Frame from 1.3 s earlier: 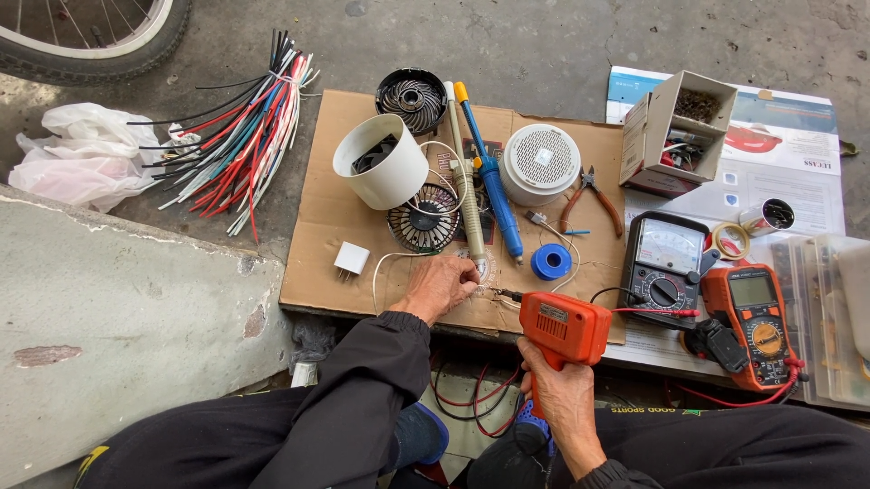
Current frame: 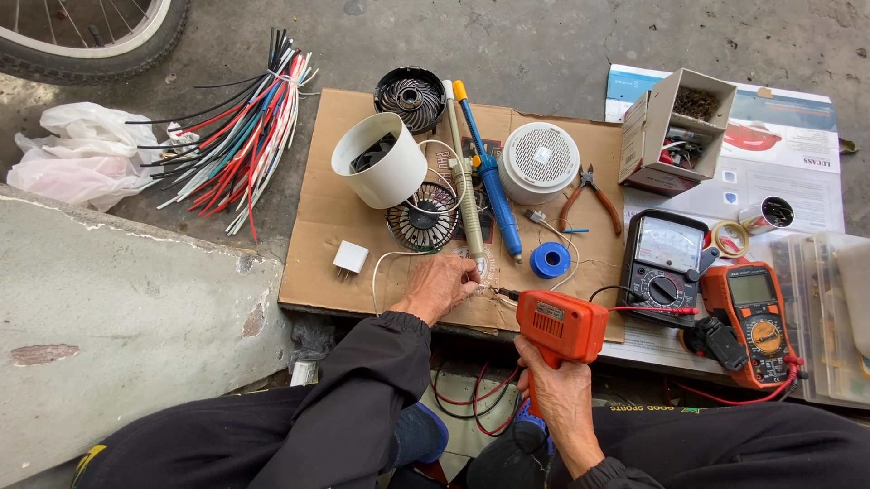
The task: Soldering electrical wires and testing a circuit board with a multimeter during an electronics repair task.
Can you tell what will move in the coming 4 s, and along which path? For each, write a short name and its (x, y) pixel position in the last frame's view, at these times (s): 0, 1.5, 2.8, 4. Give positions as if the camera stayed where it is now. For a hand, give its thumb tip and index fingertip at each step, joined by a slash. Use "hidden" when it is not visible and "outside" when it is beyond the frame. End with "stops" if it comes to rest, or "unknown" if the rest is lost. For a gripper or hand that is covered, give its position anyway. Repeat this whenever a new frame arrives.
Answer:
orange soldering gun: (559, 329) (577, 335) stops
right hand: (521, 342)/(523, 344) (538, 345)/(538, 345) (541, 346)/(539, 345) (533, 345)/(534, 352)

